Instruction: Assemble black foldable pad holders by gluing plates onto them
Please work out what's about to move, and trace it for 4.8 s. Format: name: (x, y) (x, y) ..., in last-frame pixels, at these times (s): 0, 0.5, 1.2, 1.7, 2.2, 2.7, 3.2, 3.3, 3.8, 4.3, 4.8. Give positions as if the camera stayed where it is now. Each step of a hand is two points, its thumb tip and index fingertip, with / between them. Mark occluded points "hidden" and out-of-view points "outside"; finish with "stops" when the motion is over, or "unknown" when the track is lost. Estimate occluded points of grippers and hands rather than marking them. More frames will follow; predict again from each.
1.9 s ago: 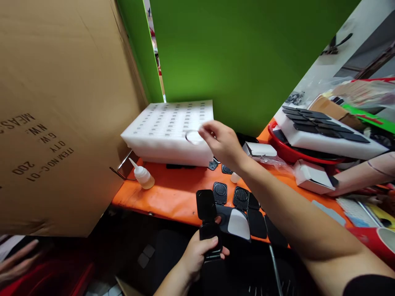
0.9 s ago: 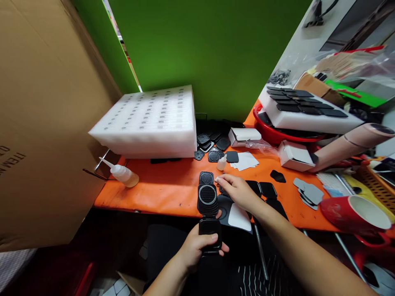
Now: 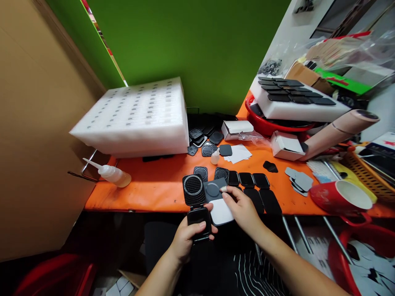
black foldable pad holder: (197, 215) (203, 219) (205, 222) (200, 214) (202, 209) (201, 211) (204, 217) (204, 220) (210, 222) stops
thin metal ring: (193, 185) (201, 187) (205, 191) (196, 183) (192, 183) (190, 183) (195, 183) (196, 184) hidden hidden hidden
dark grey cover plate with circle: (214, 189) (218, 196) (246, 182) (262, 202) (201, 248) (201, 258) (230, 211) (230, 192) (209, 190) stops
white backing sheet: (221, 211) (225, 217) (218, 195) stops
left hand: (206, 222)/(210, 207) (209, 222)/(214, 211) (210, 229)/(219, 216) (206, 215)/(210, 205) (209, 206)/(207, 199) (209, 206)/(206, 199) (209, 210)/(210, 200) (211, 212)/(211, 202) (220, 223)/(216, 214) stops
right hand: (223, 194)/(220, 191) (220, 204)/(213, 200) (253, 172)/(251, 175) (270, 201)/(269, 205) (199, 269)/(205, 245) (206, 261)/(210, 252) (239, 222)/(241, 217) (234, 201)/(237, 198) (216, 192)/(218, 192) (213, 193)/(216, 195) (214, 194)/(216, 196)

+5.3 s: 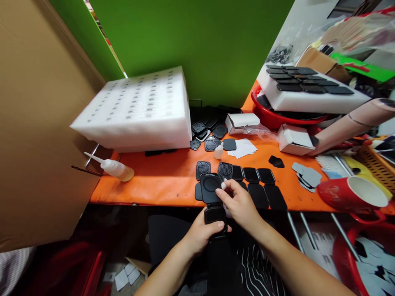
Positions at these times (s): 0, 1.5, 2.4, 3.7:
black foldable pad holder: (215, 217) (219, 219) (202, 219) (216, 216)
dark grey cover plate with circle: (210, 187) (215, 188) (204, 186) (220, 192)
white backing sheet: (228, 211) (228, 211) (236, 221) hidden
left hand: (225, 223)/(221, 213) (231, 227)/(231, 216) (209, 225)/(214, 208) (219, 226)/(218, 211)
right hand: (218, 190)/(222, 194) (216, 174)/(218, 183) (231, 201)/(228, 198) (224, 198)/(223, 190)

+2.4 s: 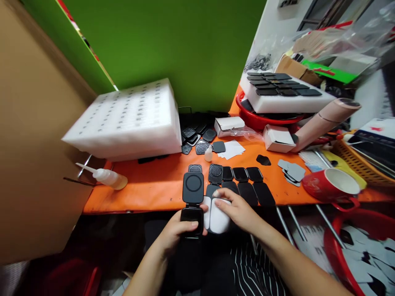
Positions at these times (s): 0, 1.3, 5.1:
black foldable pad holder: (192, 219) (205, 217) hidden
dark grey cover plate with circle: (193, 187) (208, 192) hidden
left hand: (197, 224)/(204, 208) (208, 225)/(208, 211) unknown
right hand: (218, 200)/(216, 197) (210, 197)/(211, 190) unknown

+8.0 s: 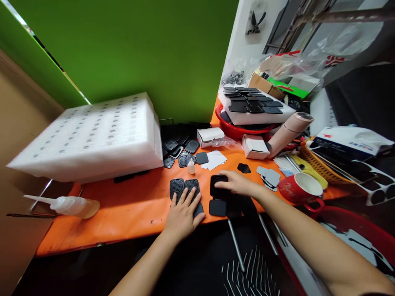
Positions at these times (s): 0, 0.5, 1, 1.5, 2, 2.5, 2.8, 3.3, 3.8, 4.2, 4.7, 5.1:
black foldable pad holder: (218, 197) (211, 193) (209, 195) stops
black foldable pad holder: (233, 206) (228, 198) (230, 185) (230, 192) (228, 192) (221, 187) stops
black foldable pad holder: (248, 206) (248, 206) (248, 206) (248, 206) (246, 199) (241, 191) stops
small glue bottle: (191, 167) (191, 167) (191, 167) (191, 167) (191, 167) (191, 167) (191, 167) (191, 167) (191, 167) (192, 167) (239, 165) (236, 166)
small black scrap piece: (244, 169) (244, 169) (244, 169) (244, 169) (244, 169) (244, 169) (244, 169) (245, 168) (261, 172) stops
left hand: (203, 214)/(202, 194) (216, 208)/(216, 190) (221, 210)/(219, 191) (219, 209)/(218, 192) (241, 210)/(237, 190) (237, 215)/(233, 191) (241, 211)/(235, 189) (246, 213)/(242, 192) (247, 213)/(242, 191) (239, 207)/(241, 193) (245, 213)/(241, 192) (245, 211)/(241, 191)
right hand: (215, 186)/(214, 183) (234, 226)/(222, 200) (222, 168)/(220, 169) (217, 175)/(216, 175) (262, 222)/(242, 204) (233, 176)/(231, 171) (243, 176)/(238, 172) (244, 171)/(245, 163) (228, 163)/(225, 161) (197, 158)/(191, 162) (236, 159)/(238, 163) (233, 159)/(233, 164)

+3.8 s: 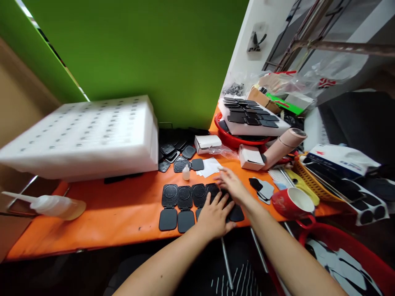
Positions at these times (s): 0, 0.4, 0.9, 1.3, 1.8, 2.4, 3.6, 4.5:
small glue bottle: (186, 173) (187, 173) (233, 174) (231, 175) (230, 175) (231, 175) (240, 182) (229, 183)
left hand: (238, 225)/(235, 202) (231, 218)/(233, 203) (237, 225)/(233, 202) (236, 223)/(233, 202) (237, 223)/(233, 202) (236, 223)/(233, 202) (235, 226)/(233, 206) (225, 227)/(226, 211)
right hand: (222, 172)/(220, 170) (192, 165)/(185, 169) (230, 169)/(232, 172) (228, 168)/(228, 173) (228, 167)/(228, 173) (230, 166)/(230, 172) (241, 173)/(238, 179) (227, 176)/(225, 182)

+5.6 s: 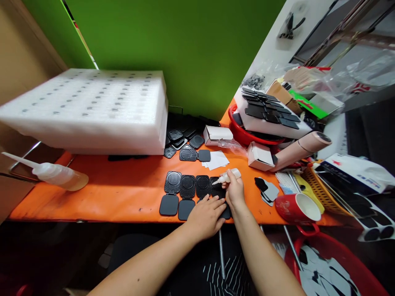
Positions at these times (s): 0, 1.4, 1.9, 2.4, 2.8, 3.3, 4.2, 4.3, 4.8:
black foldable pad holder: (218, 195) (218, 195) (218, 195) (226, 198) (227, 220) (223, 251) (224, 259) stops
small glue bottle: (228, 177) (246, 164) stops
left hand: (226, 221)/(228, 205) (226, 220)/(231, 208) (226, 219)/(231, 208) (226, 221)/(233, 211) (213, 202)/(213, 191) (213, 221)/(219, 208) (214, 220)/(219, 217) stops
right hand: (228, 169)/(226, 174) (246, 165)/(244, 162) (233, 172)/(232, 172) (225, 174)/(226, 178) (229, 184)/(232, 190) (224, 201)/(220, 207) (227, 207)/(223, 216) (227, 207)/(222, 216) (227, 207)/(218, 209)

